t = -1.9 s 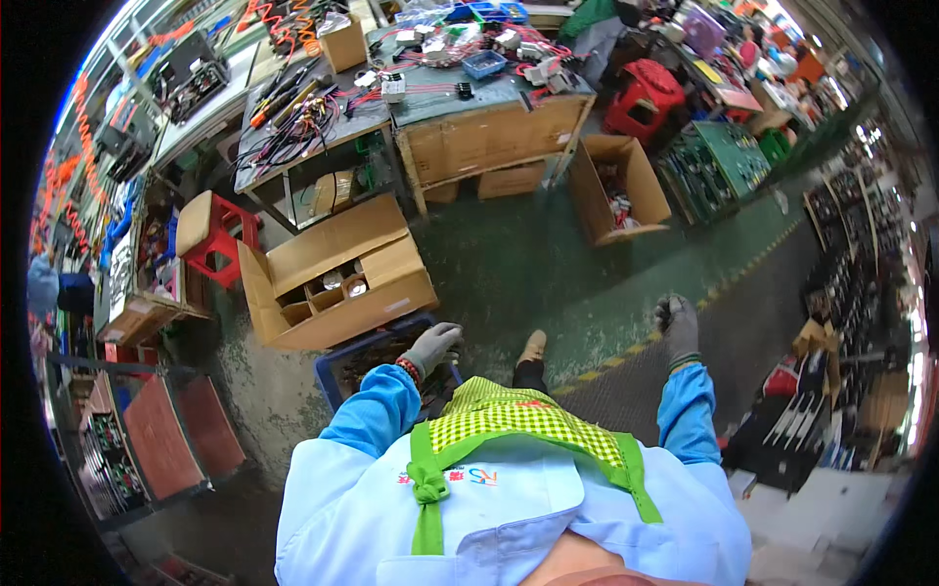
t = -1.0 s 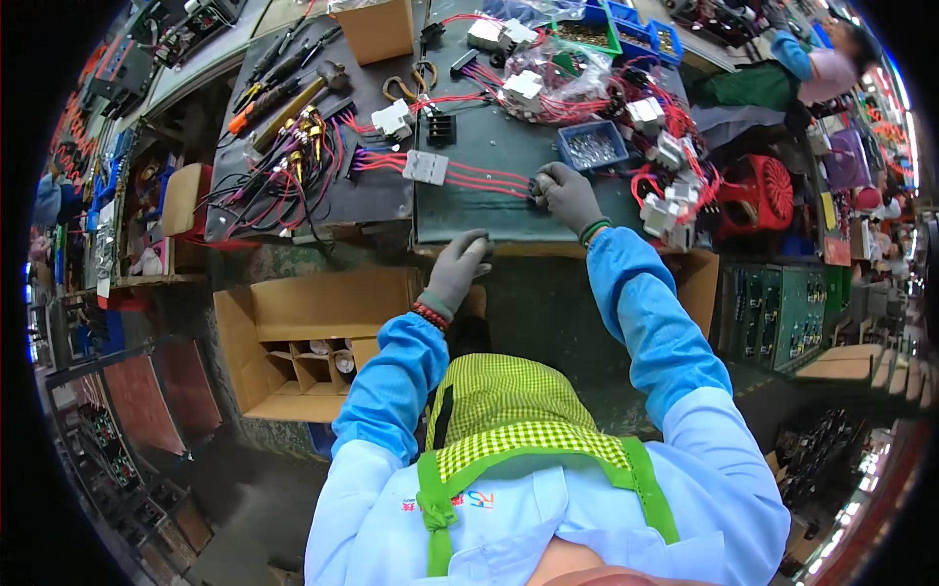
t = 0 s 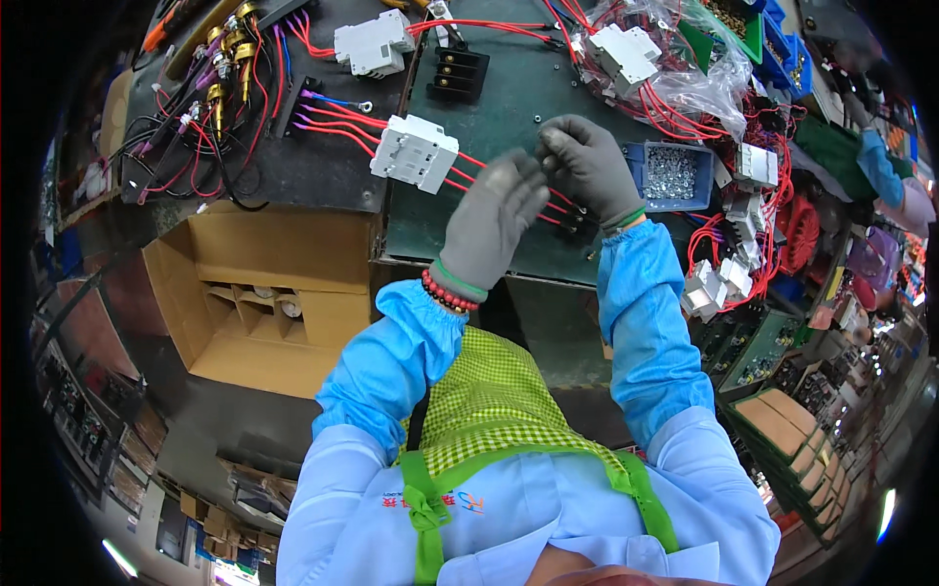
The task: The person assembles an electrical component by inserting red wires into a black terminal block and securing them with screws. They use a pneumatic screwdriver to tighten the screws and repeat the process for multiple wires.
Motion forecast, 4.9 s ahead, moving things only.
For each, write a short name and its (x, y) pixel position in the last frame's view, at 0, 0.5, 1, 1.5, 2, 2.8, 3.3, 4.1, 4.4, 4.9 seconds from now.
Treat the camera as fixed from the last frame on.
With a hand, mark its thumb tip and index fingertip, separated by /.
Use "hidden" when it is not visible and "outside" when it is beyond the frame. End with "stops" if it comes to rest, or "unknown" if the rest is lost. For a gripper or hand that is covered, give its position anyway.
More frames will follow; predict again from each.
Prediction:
small silver nuts: hidden (535, 132) (549, 141) (556, 148) (568, 175) (519, 203) hidden hidden hidden hidden
left hand: (495, 164)/(523, 160) (494, 115)/(534, 117) (516, 124)/(547, 124) (522, 128)/(557, 132) (523, 134)/(576, 149) (499, 185)/(526, 178) (524, 227)/(538, 214) (540, 237)/(555, 223) (540, 237)/(553, 224) (498, 228)/(508, 211)
right hand: (547, 133)/(540, 138) (559, 144)/(548, 130) (572, 156)/(565, 143) (587, 162)/(581, 145) (583, 169)/(586, 153) (627, 198)/(619, 197) (591, 209)/(596, 201) (586, 215)/(590, 202) (585, 225)/(591, 204) (530, 261)/(547, 221)

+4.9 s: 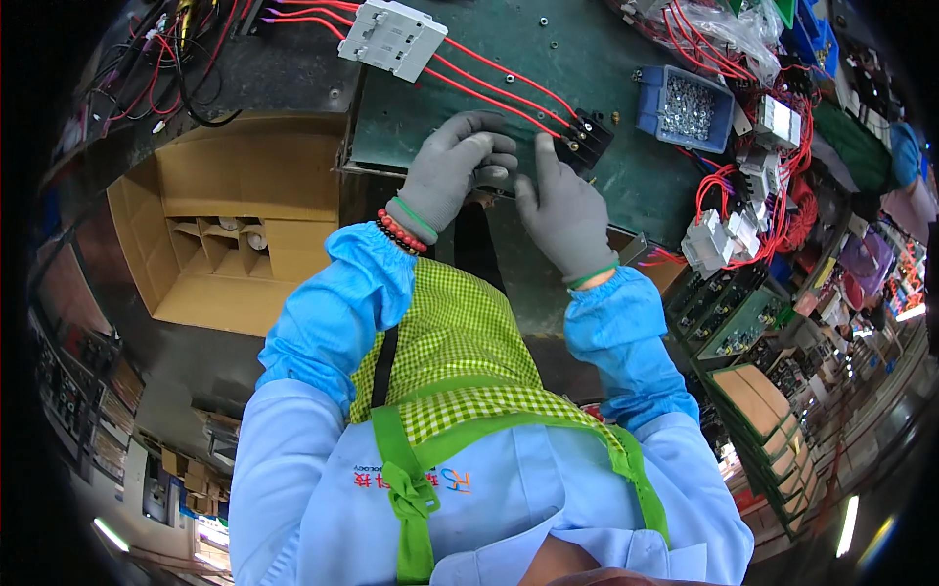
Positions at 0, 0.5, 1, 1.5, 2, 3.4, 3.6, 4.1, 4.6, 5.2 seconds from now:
black terminal block: (587, 141) (587, 141) (587, 141) (587, 141) (593, 126) stops
small silver nuts: hidden hidden (484, 147) (484, 145) hidden hidden (546, 186) hidden hidden hidden
left hand: (488, 139)/(501, 124) (477, 145)/(490, 127) (468, 132)/(495, 127) (471, 129)/(497, 125) (547, 156)/(563, 142) (516, 118)/(564, 149) (528, 131)/(567, 158) (530, 161)/(542, 139) (552, 164)/(567, 142) (541, 162)/(556, 143)
right hand: (521, 182)/(545, 139) (527, 180)/(551, 140) (544, 156)/(552, 153) (541, 158)/(545, 151) (595, 137)/(600, 124) (558, 176)/(559, 156) (564, 174)/(567, 163) (587, 146)/(594, 139) (581, 149)/(584, 141) (587, 171)/(592, 142)

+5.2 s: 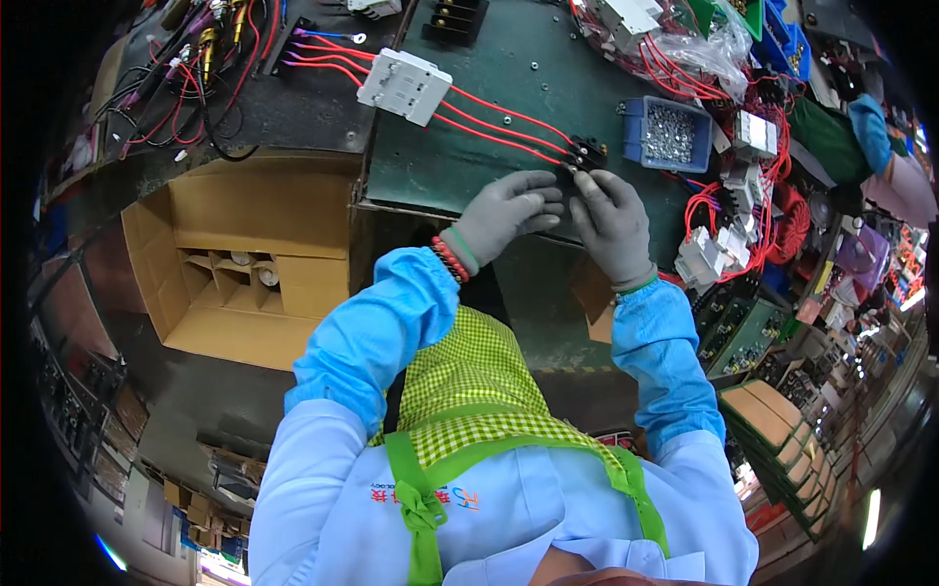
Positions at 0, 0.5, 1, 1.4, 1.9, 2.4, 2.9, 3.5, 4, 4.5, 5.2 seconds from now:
black terminal block: (456, 19) (456, 19) (453, 24) (537, 60) stops
white circuit breaker with red wires: (376, 6) (376, 6) (376, 6) outside (344, 12) (371, 16) (387, 21) (318, 7) (336, 30) (339, 23) (349, 31)
left hand: (538, 197)/(551, 179) (499, 183)/(515, 159) (366, 96)/(401, 79) outside outside outside (375, 45)/(358, 10) outside (477, 77)/(451, 59) (479, 57)/(467, 64) (514, 61)/(496, 57)
right hand: (580, 202)/(583, 175) (603, 175)/(611, 151) (452, 49)/(459, 8) (533, 87)/(547, 48) (574, 34)/(561, 40) (550, 45)/(538, 46) (547, 33)/(536, 20) outside (527, 64)/(524, 53) (551, 67)/(543, 51) (544, 45)/(540, 61)

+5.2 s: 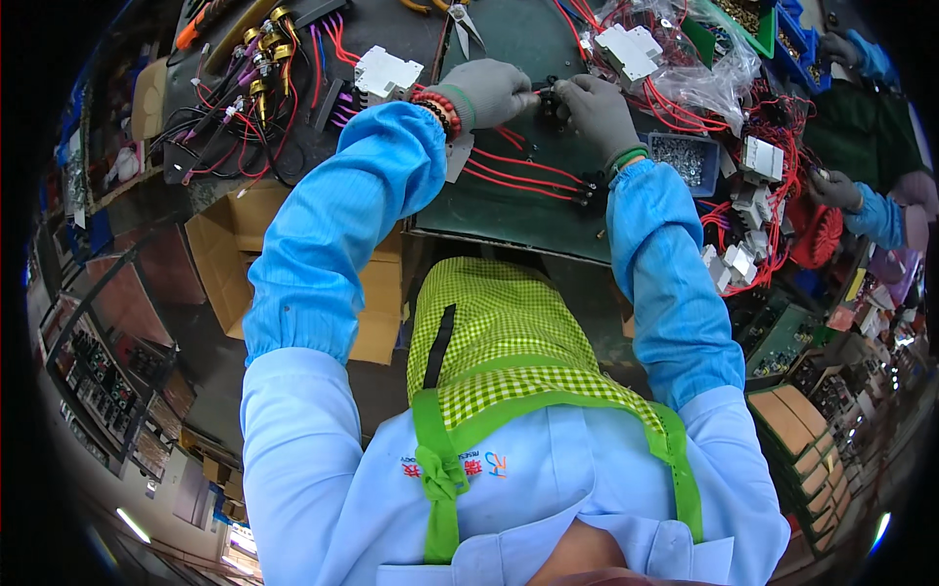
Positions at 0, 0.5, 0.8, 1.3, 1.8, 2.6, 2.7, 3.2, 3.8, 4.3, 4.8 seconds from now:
left hand: (533, 104)/(519, 96) (529, 98)/(509, 94) (533, 101)/(511, 100) (535, 102)/(509, 100) (533, 95)/(499, 86) (504, 134)/(503, 131) (506, 134)/(505, 129) (516, 123)/(508, 114) (522, 96)/(514, 89) (524, 99)/(515, 89) (527, 93)/(512, 77)
right hand: (559, 86)/(559, 97) (567, 106)/(569, 86) (561, 120)/(562, 66) (539, 122)/(569, 79) (531, 121)/(571, 78) (555, 140)/(572, 85) (556, 136)/(566, 82) stops

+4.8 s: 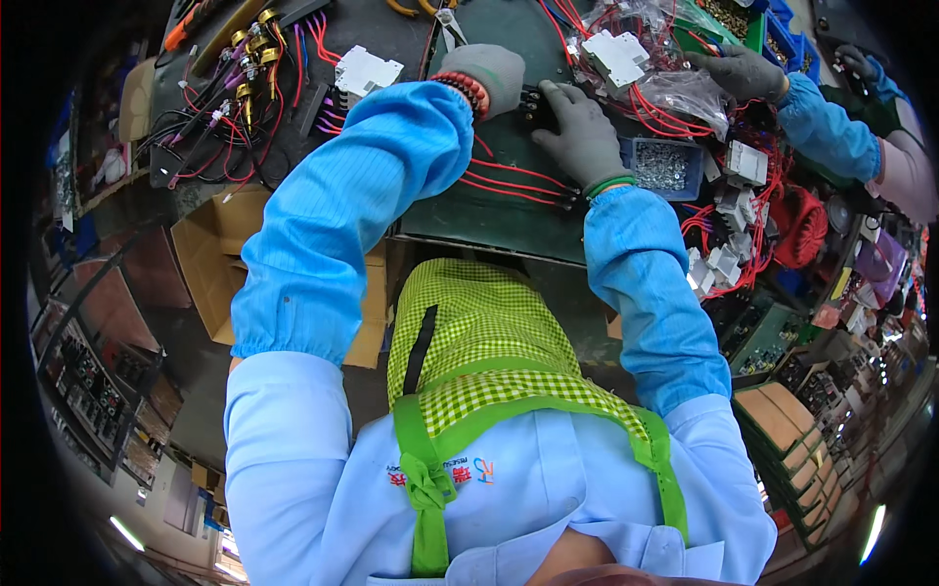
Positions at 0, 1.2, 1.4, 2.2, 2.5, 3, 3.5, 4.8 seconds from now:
left hand: (511, 97)/(496, 81) (503, 119)/(500, 104) (496, 108)/(500, 101) (492, 106)/(496, 100) (527, 91)/(516, 81) (462, 50)/(544, 69) (482, 57)/(552, 77) (510, 85)/(501, 83)
right hand: (540, 134)/(546, 84) (538, 135)/(543, 83) (538, 134)/(544, 85) (542, 134)/(546, 85) (544, 134)/(551, 79) (542, 114)/(543, 89) (540, 111)/(542, 97) (541, 94)/(543, 87)

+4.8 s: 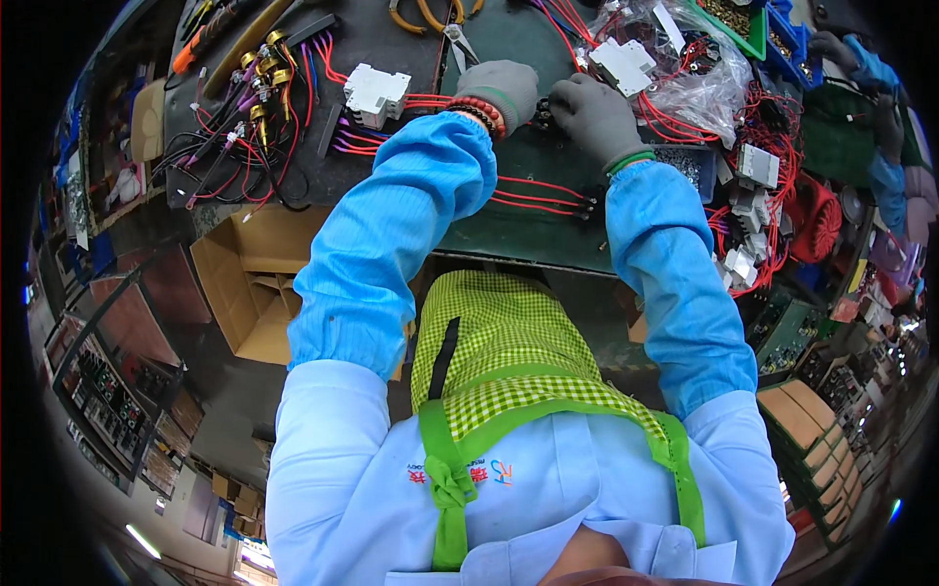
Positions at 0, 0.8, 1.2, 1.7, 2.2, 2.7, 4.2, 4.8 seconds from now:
small silver nuts: hidden hidden (506, 82) (529, 90) hidden hidden hidden hidden
left hand: (522, 97)/(514, 95) (531, 96)/(521, 94) (460, 41)/(525, 50) (480, 47)/(551, 58) (521, 78)/(516, 74) (525, 110)/(516, 104) (519, 104)/(517, 76) (520, 119)/(512, 97)
right hand: (554, 105)/(556, 98) (562, 101)/(561, 90) (559, 91)/(562, 71) (540, 100)/(542, 83) (560, 118)/(560, 109) (555, 119)/(559, 112) (557, 131)/(555, 123) (552, 127)/(552, 119)

